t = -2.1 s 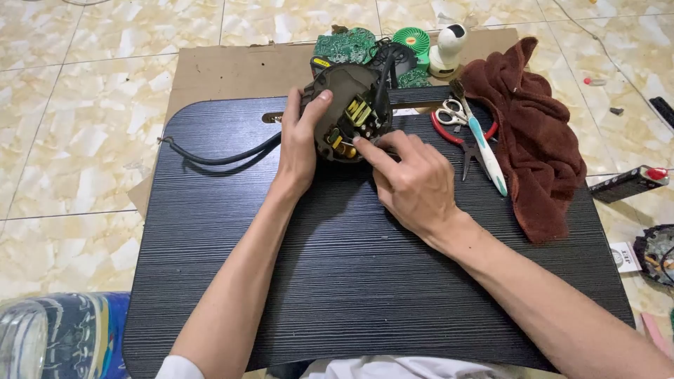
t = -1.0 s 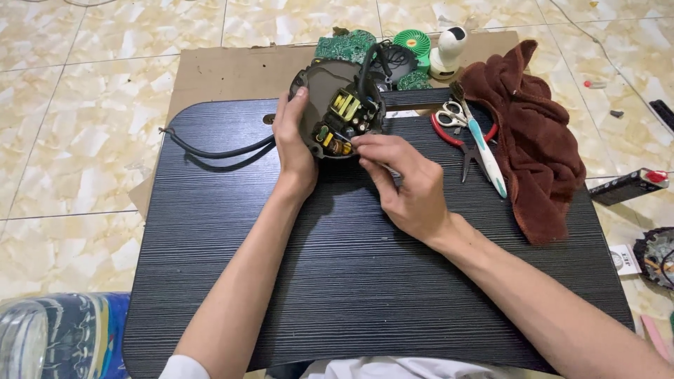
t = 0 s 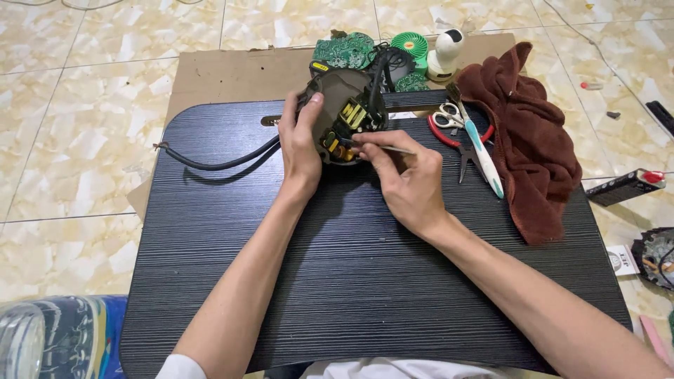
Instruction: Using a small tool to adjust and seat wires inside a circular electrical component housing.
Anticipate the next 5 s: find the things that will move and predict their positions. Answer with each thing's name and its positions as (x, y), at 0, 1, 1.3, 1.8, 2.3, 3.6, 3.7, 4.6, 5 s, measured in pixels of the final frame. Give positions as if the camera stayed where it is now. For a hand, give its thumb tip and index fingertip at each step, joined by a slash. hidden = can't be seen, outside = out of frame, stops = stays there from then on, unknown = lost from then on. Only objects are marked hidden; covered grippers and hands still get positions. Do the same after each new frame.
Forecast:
round black electrical housing with cables: (343, 116) (340, 115) (342, 117) (341, 116) (333, 108) (335, 110) (336, 111) (331, 108) (328, 106)
metal tweezers: (383, 147) (374, 152) (382, 144) (388, 137) (426, 120) (371, 153) (369, 154) (345, 174) (344, 179)
left hand: (318, 98)/(321, 91) (317, 98)/(315, 89) (319, 102)/(319, 95) (319, 100)/(319, 92) (299, 80)/(284, 79) (301, 91)/(315, 86) (302, 95)/(314, 90) (292, 105)/(312, 110) (286, 108)/(306, 109)
right hand: (364, 143)/(355, 139) (359, 146)/(348, 141) (361, 142)/(352, 140) (371, 134)/(362, 133) (421, 111)/(414, 110) (350, 146)/(343, 143) (349, 148)/(343, 146) (342, 168)/(327, 153) (344, 168)/(323, 152)

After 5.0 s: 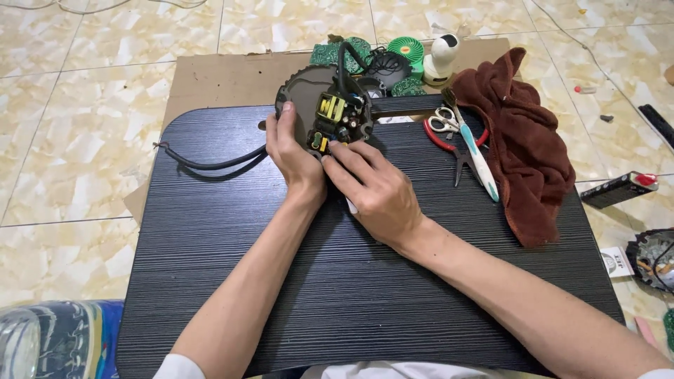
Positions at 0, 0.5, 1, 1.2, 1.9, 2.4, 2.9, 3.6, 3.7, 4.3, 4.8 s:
round black electrical housing with cables: (324, 109) (334, 117) (335, 117) (336, 118) (330, 112) (326, 112) (335, 117) (339, 121) (337, 120) (326, 112) (335, 120)
metal tweezers: (341, 181) (362, 170) (381, 149) (378, 152) (404, 139) (389, 145) (378, 149) (366, 165) (367, 164) (377, 156) (378, 147)
left hand: (283, 111)/(303, 112) (306, 107)/(292, 97) (308, 107)/(292, 97) (308, 106)/(292, 97) (299, 103)/(299, 99) (296, 99)/(288, 92) (307, 102)/(312, 98) (313, 106)/(317, 98) (314, 105)/(314, 97) (292, 92)/(289, 89) (312, 104)/(314, 99)
right hand: (341, 170)/(320, 155) (351, 158)/(334, 154) (362, 147)/(351, 140) (357, 148)/(349, 139) (385, 133)/(376, 126) (363, 138)/(362, 133) (357, 145)/(352, 140) (348, 155)/(340, 155) (347, 156)/(337, 157) (354, 148)/(346, 143) (356, 145)/(351, 145)

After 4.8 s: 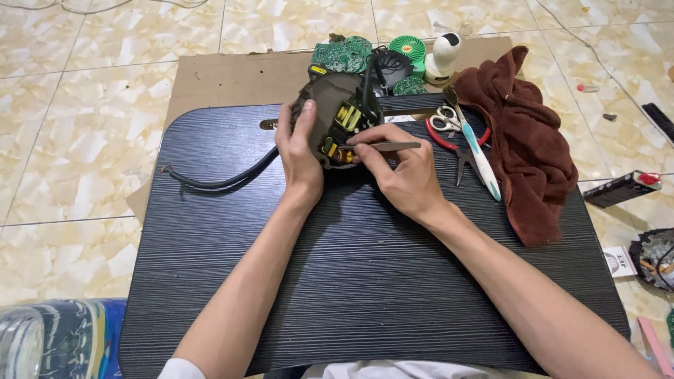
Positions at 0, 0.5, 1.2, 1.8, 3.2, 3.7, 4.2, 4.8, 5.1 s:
metal tweezers: (380, 146) (389, 138) (391, 133) (386, 131) (390, 139) (388, 139) (389, 137) (438, 126) (397, 144)
left hand: (314, 103)/(316, 99) (319, 106)/(317, 95) (311, 97)/(323, 93) (314, 96)/(325, 92) (310, 95)/(326, 99) (309, 96)/(326, 102) (305, 99)/(323, 100) (289, 107)/(300, 93) (289, 112)/(299, 94)
right hand: (358, 145)/(352, 144) (366, 139)/(362, 137) (371, 135)/(376, 134) (363, 138)/(369, 131) (365, 140)/(372, 139) (362, 139)/(370, 136) (364, 135)/(371, 140) (419, 107)/(426, 117) (368, 136)/(377, 137)

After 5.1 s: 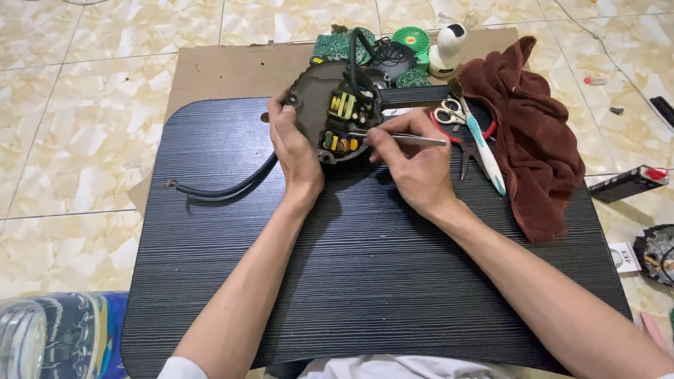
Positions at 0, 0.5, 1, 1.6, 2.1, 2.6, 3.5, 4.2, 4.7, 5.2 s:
metal tweezers: (399, 138) (386, 148) (378, 152) (382, 150) (377, 167) (378, 163) (376, 167) (375, 168) (419, 131) (374, 152)
left hand: (289, 106)/(299, 87) (306, 99)/(314, 93) (297, 99)/(296, 86) (318, 104)/(306, 85) (318, 101)/(303, 85) (321, 101)/(302, 85) (329, 106)/(309, 87) (320, 102)/(301, 87) (301, 97)/(295, 89) (294, 98)/(292, 89)
right hand: (369, 130)/(379, 131) (358, 140)/(359, 146) (360, 129)/(355, 150) (352, 125)/(356, 150) (346, 137)/(352, 151) (346, 137)/(356, 152) (349, 140)/(360, 154) (364, 135)/(365, 153) (397, 99)/(399, 114) (353, 141)/(346, 140)

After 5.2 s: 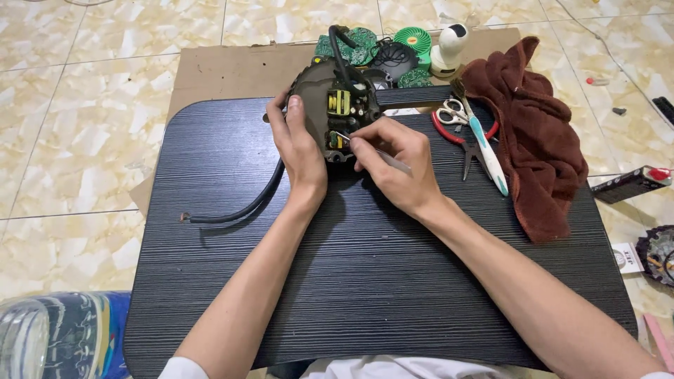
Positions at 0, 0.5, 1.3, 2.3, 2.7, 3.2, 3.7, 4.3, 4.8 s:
metal tweezers: (375, 153) (377, 158) (383, 155) (380, 150) (397, 143) (407, 136) (420, 132) (385, 142) (393, 143)
left hand: (296, 99)/(294, 90) (314, 104)/(304, 88) (328, 102)/(323, 98) (333, 109)/(317, 97) (333, 107)/(314, 95) (318, 104)/(308, 96) (305, 100)/(292, 92) (305, 103)/(291, 89) (309, 101)/(294, 84)
right hand: (354, 142)/(347, 141) (354, 137)/(348, 139) (360, 136)/(357, 143) (352, 132)/(354, 141) (366, 123)/(368, 119) (387, 111)/(394, 107) (402, 97)/(399, 110) (352, 136)/(364, 138) (361, 128)/(369, 137)

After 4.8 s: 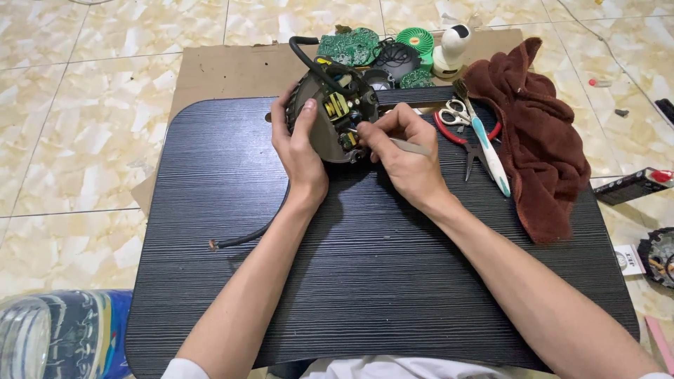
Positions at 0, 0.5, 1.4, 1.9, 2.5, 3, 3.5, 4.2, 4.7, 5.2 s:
metal tweezers: (394, 142) (392, 138) (392, 126) (392, 107) (388, 131) (382, 142) (363, 151) (398, 127) (412, 133) (402, 143)
right hand: (362, 128)/(370, 136) (358, 135)/(369, 132) (370, 127)/(380, 128) (368, 119)/(376, 116) (361, 128)/(369, 132) (358, 132)/(357, 142) (355, 132)/(354, 146) (374, 119)/(384, 124) (388, 123)/(401, 124) (383, 143)/(387, 140)

